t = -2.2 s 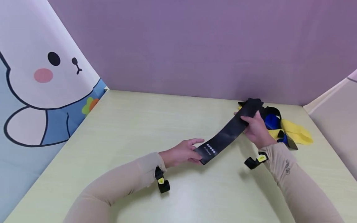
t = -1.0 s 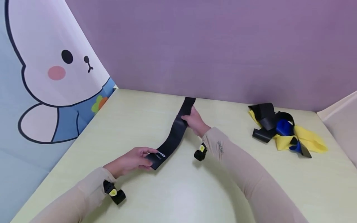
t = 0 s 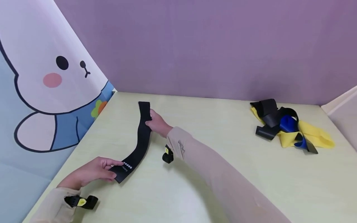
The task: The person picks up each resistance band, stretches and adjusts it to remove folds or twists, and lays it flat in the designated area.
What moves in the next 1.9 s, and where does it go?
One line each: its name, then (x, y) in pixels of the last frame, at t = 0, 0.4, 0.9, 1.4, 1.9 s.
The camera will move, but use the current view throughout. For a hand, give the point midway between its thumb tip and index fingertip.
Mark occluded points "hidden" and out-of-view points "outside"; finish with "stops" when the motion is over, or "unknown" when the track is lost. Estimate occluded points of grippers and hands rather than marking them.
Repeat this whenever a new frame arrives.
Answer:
black resistance band: (142, 142) (140, 148) (140, 151) (141, 150) (138, 154)
left hand: (120, 170) (120, 177) (121, 185) (124, 179) unknown
right hand: (145, 116) (143, 122) (151, 119) (163, 115) unknown

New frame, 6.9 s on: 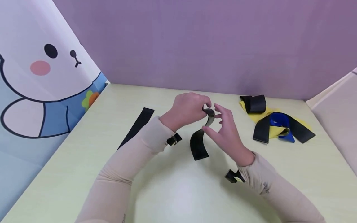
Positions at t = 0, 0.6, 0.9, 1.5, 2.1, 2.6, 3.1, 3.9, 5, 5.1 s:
black resistance band: (203, 129) (204, 126) (210, 129) (209, 118) (211, 121) (194, 129) (173, 134) (155, 142) (153, 144) (153, 145)
left hand: (207, 110) (195, 112) (194, 102) (208, 139) (205, 150) (184, 158) (162, 146) (145, 154) (142, 161) (142, 161)
right hand: (208, 117) (204, 124) (205, 119) (211, 100) (218, 94) (207, 94) (185, 102) (163, 110) stops

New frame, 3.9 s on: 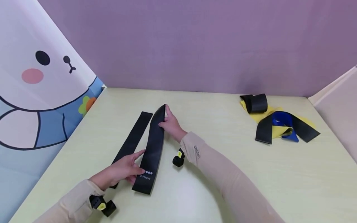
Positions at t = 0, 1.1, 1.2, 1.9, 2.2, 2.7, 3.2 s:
left hand: (144, 160) (142, 167) (141, 168) (148, 145) (153, 137) (163, 126) (184, 123)
right hand: (162, 114) (163, 115) (164, 115) (194, 120) (204, 123) (216, 128) (234, 130)

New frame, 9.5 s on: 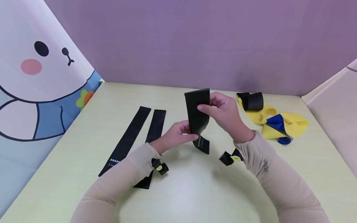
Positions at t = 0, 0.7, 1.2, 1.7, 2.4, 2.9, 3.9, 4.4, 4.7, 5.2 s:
black resistance band: (198, 121) (193, 121) (183, 128) (176, 138) (173, 144) (173, 145) (172, 151) stops
left hand: (197, 130) (187, 155) (178, 152) (169, 151) (166, 158) (165, 160) (183, 146) (212, 131) (230, 126) (245, 129)
right hand: (200, 105) (195, 85) (191, 84) (182, 101) (175, 109) (178, 110) (245, 113) (279, 117) (282, 119) (273, 120)

